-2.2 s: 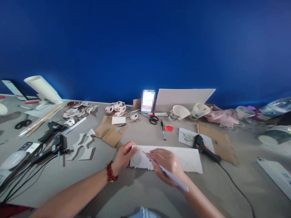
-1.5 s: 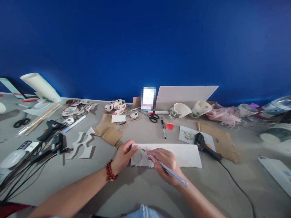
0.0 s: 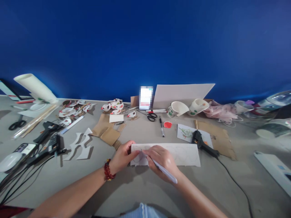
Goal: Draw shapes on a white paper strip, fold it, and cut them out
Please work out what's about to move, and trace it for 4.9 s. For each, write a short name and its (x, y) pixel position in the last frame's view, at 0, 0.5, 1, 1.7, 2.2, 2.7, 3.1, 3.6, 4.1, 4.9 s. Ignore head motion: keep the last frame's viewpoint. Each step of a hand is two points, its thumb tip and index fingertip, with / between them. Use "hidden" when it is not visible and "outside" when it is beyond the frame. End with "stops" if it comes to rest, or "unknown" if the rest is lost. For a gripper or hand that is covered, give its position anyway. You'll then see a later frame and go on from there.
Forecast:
white foam paper strip: (170, 152) (169, 150) (169, 150) (169, 151) (174, 151) (159, 132) (154, 130) (153, 129) stops
lilac craft knife: (163, 170) (168, 171) (167, 172) (164, 172) (160, 190) (157, 172) (165, 178) (165, 167) stops
left hand: (140, 150)/(135, 152) (140, 151)/(134, 151) (140, 151)/(134, 151) (141, 153)/(135, 152) (141, 156)/(135, 153) (138, 150)/(134, 151) (138, 148)/(135, 149) (136, 147)/(136, 146) stops
right hand: (148, 157)/(142, 154) (155, 158)/(146, 156) (153, 159)/(146, 156) (150, 158)/(145, 158) (149, 165)/(143, 161) (146, 159)/(139, 153) (152, 160)/(142, 155) (152, 156)/(144, 151) stops

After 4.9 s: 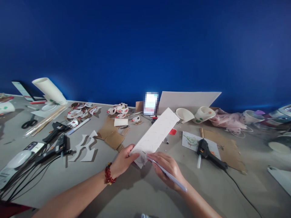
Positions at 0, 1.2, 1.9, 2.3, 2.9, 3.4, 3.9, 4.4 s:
white foam paper strip: (155, 136) (154, 137) (155, 137) (153, 132) stops
lilac craft knife: (169, 175) (167, 178) (166, 178) (167, 191) (168, 181) (170, 177) (168, 179) (169, 183)
right hand: (156, 163)/(148, 157) (153, 163)/(146, 158) (152, 163)/(145, 159) (154, 169)/(144, 163) (155, 165)/(147, 160) (156, 165)/(148, 160) (155, 166)/(146, 161) (154, 167)/(145, 162)

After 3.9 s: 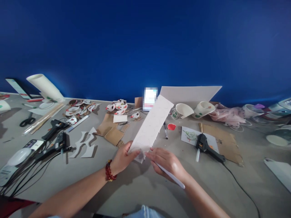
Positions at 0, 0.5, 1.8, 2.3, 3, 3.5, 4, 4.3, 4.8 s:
white foam paper strip: (151, 127) (152, 128) (155, 128) (148, 125) (148, 125) (149, 124) (150, 124) (151, 124) (139, 122)
lilac craft knife: (168, 173) (169, 176) (164, 175) (171, 176) (170, 174) (169, 174) (167, 175) (165, 176) (173, 185)
right hand: (154, 160)/(146, 156) (153, 161)/(145, 157) (151, 160)/(144, 156) (157, 160)/(148, 156) (156, 159)/(148, 154) (155, 160)/(146, 155) (152, 159)/(145, 155) (152, 160)/(144, 156) (158, 165)/(148, 158)

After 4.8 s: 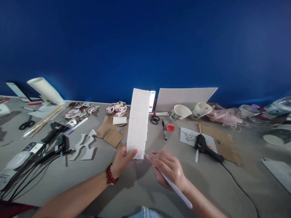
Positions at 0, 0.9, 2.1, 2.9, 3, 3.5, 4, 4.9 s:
lilac craft knife: (172, 185) (166, 177) (166, 174) (164, 173) (165, 173) (163, 174) (167, 176) (166, 176)
right hand: (157, 165)/(147, 159) (154, 162)/(145, 154) (152, 160)/(144, 154) (152, 160)/(144, 155) (151, 160)/(144, 155) (151, 160)/(144, 154) (155, 161)/(146, 155) (154, 161)/(146, 155)

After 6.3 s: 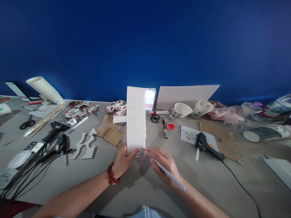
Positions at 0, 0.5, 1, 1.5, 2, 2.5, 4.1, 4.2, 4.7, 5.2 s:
white foam paper strip: (136, 121) (137, 121) (135, 120) (133, 120) (136, 120) (136, 118) hidden (166, 145) (169, 168) (165, 162)
lilac craft knife: (167, 173) (165, 172) (167, 178) (166, 176) (164, 174) (164, 176) (194, 154) stops
right hand: (154, 159)/(146, 156) (153, 159)/(146, 157) (154, 161)/(146, 158) (154, 160)/(145, 156) (152, 159)/(144, 156) (153, 161)/(145, 157) (214, 192)/(203, 183) (203, 168)/(193, 153) (153, 135)/(152, 126) (155, 128)/(152, 123)

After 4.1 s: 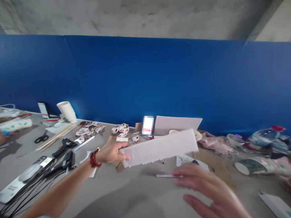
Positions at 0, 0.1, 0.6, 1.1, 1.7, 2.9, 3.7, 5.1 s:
white foam paper strip: hidden (158, 161) (162, 185) (160, 180) (160, 183) (146, 174) stops
black scissors: (151, 138) (151, 138) (151, 138) (151, 138) (151, 138) (151, 138) (154, 144) (156, 155)
small white foam disc: hidden hidden (147, 147) (149, 147) (151, 146) (146, 167) (138, 151) (144, 140)
right hand: (186, 193)/(176, 182) (178, 174)/(170, 162) (150, 155)/(149, 148) (152, 149)/(149, 145) (152, 148)/(150, 147) (155, 170)/(152, 169) (158, 147)/(157, 146) (150, 159)/(156, 162)

